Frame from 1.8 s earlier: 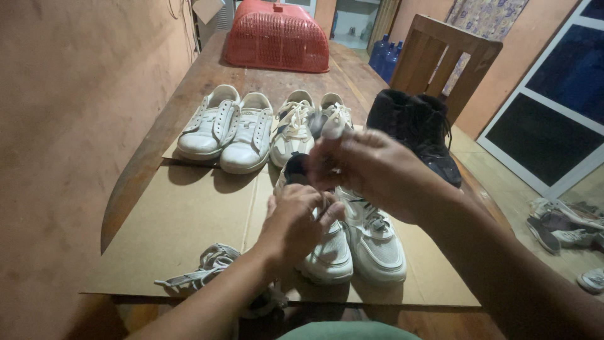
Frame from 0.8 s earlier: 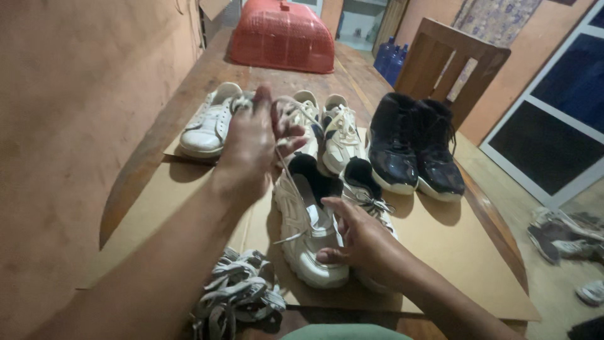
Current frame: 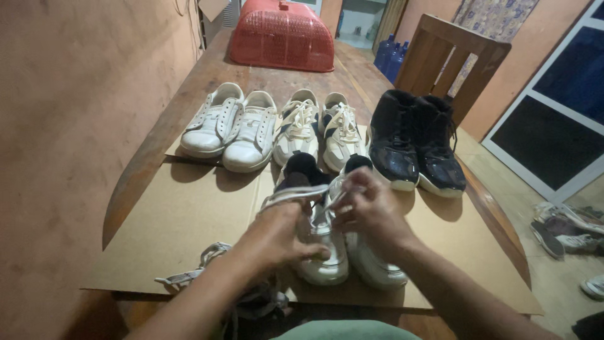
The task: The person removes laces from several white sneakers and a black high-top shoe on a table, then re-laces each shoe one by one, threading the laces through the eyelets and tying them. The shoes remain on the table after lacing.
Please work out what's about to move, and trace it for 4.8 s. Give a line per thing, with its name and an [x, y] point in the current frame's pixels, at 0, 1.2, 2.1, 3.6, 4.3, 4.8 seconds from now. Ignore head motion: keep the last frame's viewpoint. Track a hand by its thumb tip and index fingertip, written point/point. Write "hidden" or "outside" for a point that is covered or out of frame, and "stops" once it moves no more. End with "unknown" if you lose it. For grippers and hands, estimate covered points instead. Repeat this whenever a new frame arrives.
chunky white sneaker with black lining: [314, 227] [315, 229] [325, 217] [245, 184] [163, 214] [165, 211]
white and black round shoelace: [300, 194] [229, 203] [225, 207] hidden [242, 283] [275, 286]
bunch of white flat shoelaces: [210, 269] [210, 269] [210, 269] [210, 269] [215, 306] [255, 314]
left hand: [331, 259]/[317, 209] [303, 226]/[306, 163] [310, 198]/[320, 175] [238, 145]/[246, 184] [137, 196]/[141, 209] [163, 169]/[139, 148]
right hand: [347, 185]/[340, 189] [316, 202]/[298, 193] [327, 268]/[343, 189] [230, 252]/[255, 166] [249, 325]/[229, 284] [367, 196]/[374, 173]

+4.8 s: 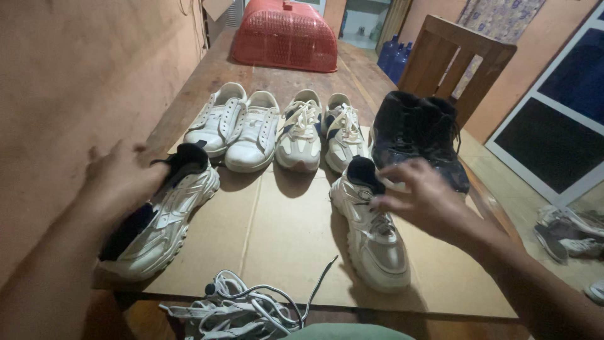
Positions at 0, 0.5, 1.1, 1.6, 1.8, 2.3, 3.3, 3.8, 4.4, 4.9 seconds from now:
chunky white sneaker with black lining: [165, 217] [185, 208] [180, 215] stops
chunky white sneaker with black lining: [372, 227] [340, 228] [334, 240] [338, 239] [345, 231] [347, 239] [353, 246] [350, 242] [351, 245] [346, 235]
white and black round shoelace: [269, 297] [269, 297] [269, 297] [269, 297] [269, 297] [269, 297] [269, 297] [269, 297] [269, 297] [281, 310]
white and black round shoelace: [377, 213] [347, 217] [335, 211] [335, 209] [347, 203] [345, 199] [356, 204] [356, 217] [355, 222] [351, 217]
left hand: [164, 174]/[139, 152] [205, 180]/[187, 153] [327, 218]/[313, 195] [323, 212]/[315, 193] [324, 213]/[320, 195] [338, 207]/[330, 202] [351, 220]/[346, 193] [308, 187]/[288, 168] [346, 211]/[335, 210] [311, 296]/[314, 278]
right hand: [372, 202]/[379, 178] [342, 201]/[347, 199] [351, 187]/[349, 188] [344, 201]/[346, 198] [356, 184]/[356, 185] [356, 174]/[351, 171] [382, 173]/[361, 181] [407, 179]/[409, 172] [356, 209]/[362, 206] [343, 188]/[344, 171]

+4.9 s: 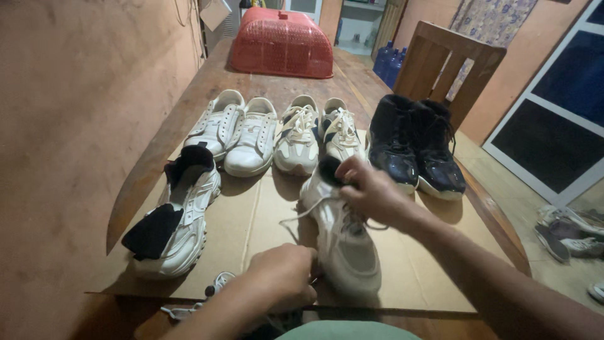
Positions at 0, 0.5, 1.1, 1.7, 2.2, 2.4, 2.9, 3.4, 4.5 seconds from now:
chunky white sneaker with black lining: [342, 234] [325, 239] [331, 245] [323, 238] stops
white and black round shoelace: [278, 307] [259, 313] stops
white and black round shoelace: [345, 215] [330, 223] [337, 226] [328, 215] [324, 217] [324, 217] [327, 209] [324, 217] [326, 211]
left hand: [309, 295]/[311, 278] [296, 289]/[303, 288] [333, 225]/[315, 222] [307, 205]/[306, 211] [311, 196]/[308, 199] [298, 200]/[302, 205] [300, 188]/[309, 193] [315, 204]/[303, 203] [319, 194]/[318, 198]
right hand: [338, 188]/[339, 172] [324, 198]/[323, 194] [335, 221]/[341, 212] [366, 202]/[365, 203] [337, 204]/[344, 207] [346, 202]/[352, 206] [348, 203]/[344, 209] [327, 207]/[333, 208] [336, 201]/[334, 205]

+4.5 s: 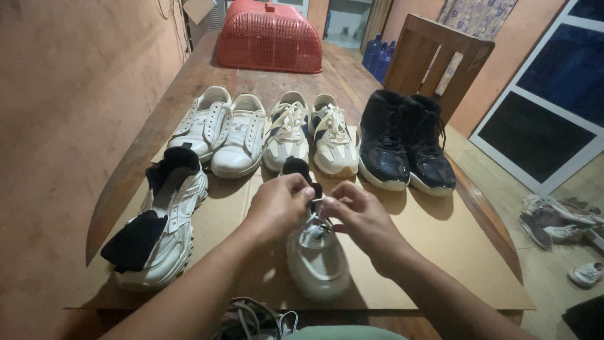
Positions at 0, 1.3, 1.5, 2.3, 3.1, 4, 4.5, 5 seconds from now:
chunky white sneaker with black lining: [314, 238] [306, 236] [302, 238] [307, 241] [317, 234] [293, 230] [295, 230] [301, 225]
white and black round shoelace: [317, 210] [320, 209] [319, 212] [321, 202] [315, 200] [293, 205] [281, 211] [275, 193]
left hand: [309, 193]/[309, 196] [300, 209]/[289, 197] [302, 205]/[303, 195] [305, 226]/[308, 202] [297, 214]/[293, 188] [255, 177]/[249, 194] [239, 178]/[244, 185] [259, 182]/[259, 175]
right hand: [326, 199]/[325, 203] [366, 200]/[367, 200] [360, 195]/[356, 202] [312, 223]/[310, 200] [340, 191]/[339, 197] [329, 196]/[331, 201] [319, 194]/[327, 188] [315, 198]/[312, 200]

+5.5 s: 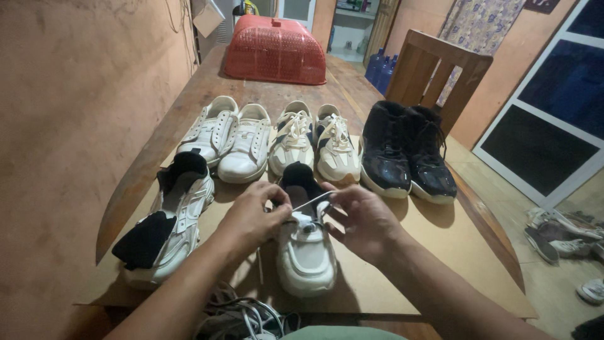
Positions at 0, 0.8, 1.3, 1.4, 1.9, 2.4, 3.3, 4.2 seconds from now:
chunky white sneaker with black lining: [305, 232] [319, 235] [319, 231] [319, 231] [322, 234] [319, 229] [322, 229] [317, 231]
white and black round shoelace: [308, 205] [308, 218] [349, 211] [351, 213] [322, 208] [310, 216] [314, 225] [319, 214]
left hand: [292, 208]/[288, 207] [304, 210]/[301, 206] [303, 210]/[306, 207] [310, 217]/[312, 213] [327, 226]/[314, 220] [260, 180]/[269, 192] [318, 201]/[321, 207] [297, 218]/[302, 213]
right hand: [333, 195]/[321, 188] [315, 219]/[326, 205] [379, 154]/[379, 164] [364, 176]/[365, 176] [327, 245]/[319, 201] [323, 250]/[324, 203] [327, 252]/[326, 203] [350, 200]/[349, 205]

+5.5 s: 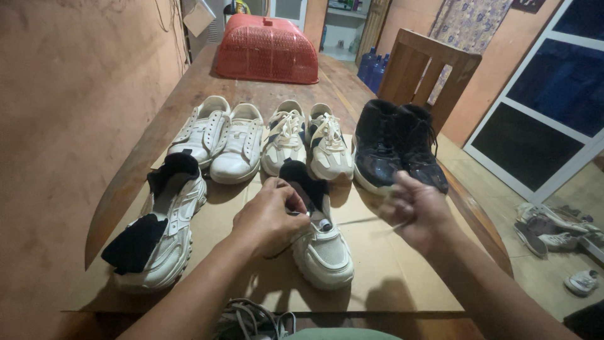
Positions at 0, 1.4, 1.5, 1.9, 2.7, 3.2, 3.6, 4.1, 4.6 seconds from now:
white and black round shoelace: [359, 221] [338, 202] [346, 179] [371, 167] [353, 227] [368, 235] [367, 243] [341, 211] [362, 176]
left hand: [305, 223]/[297, 216] [334, 260]/[304, 198] [332, 261]/[304, 199] [335, 259]/[309, 200] [338, 262]/[318, 201] [344, 266]/[316, 204] [344, 264]/[311, 205] [343, 263]/[311, 208] [329, 244]/[318, 231]
right hand: [400, 171]/[395, 177] [351, 160]/[341, 168] [369, 123]/[357, 123] [462, 8]/[455, 36] [336, 221]/[336, 219] [328, 216]/[341, 229] [340, 200]/[341, 222] [348, 178]/[341, 196] [330, 148]/[330, 173]

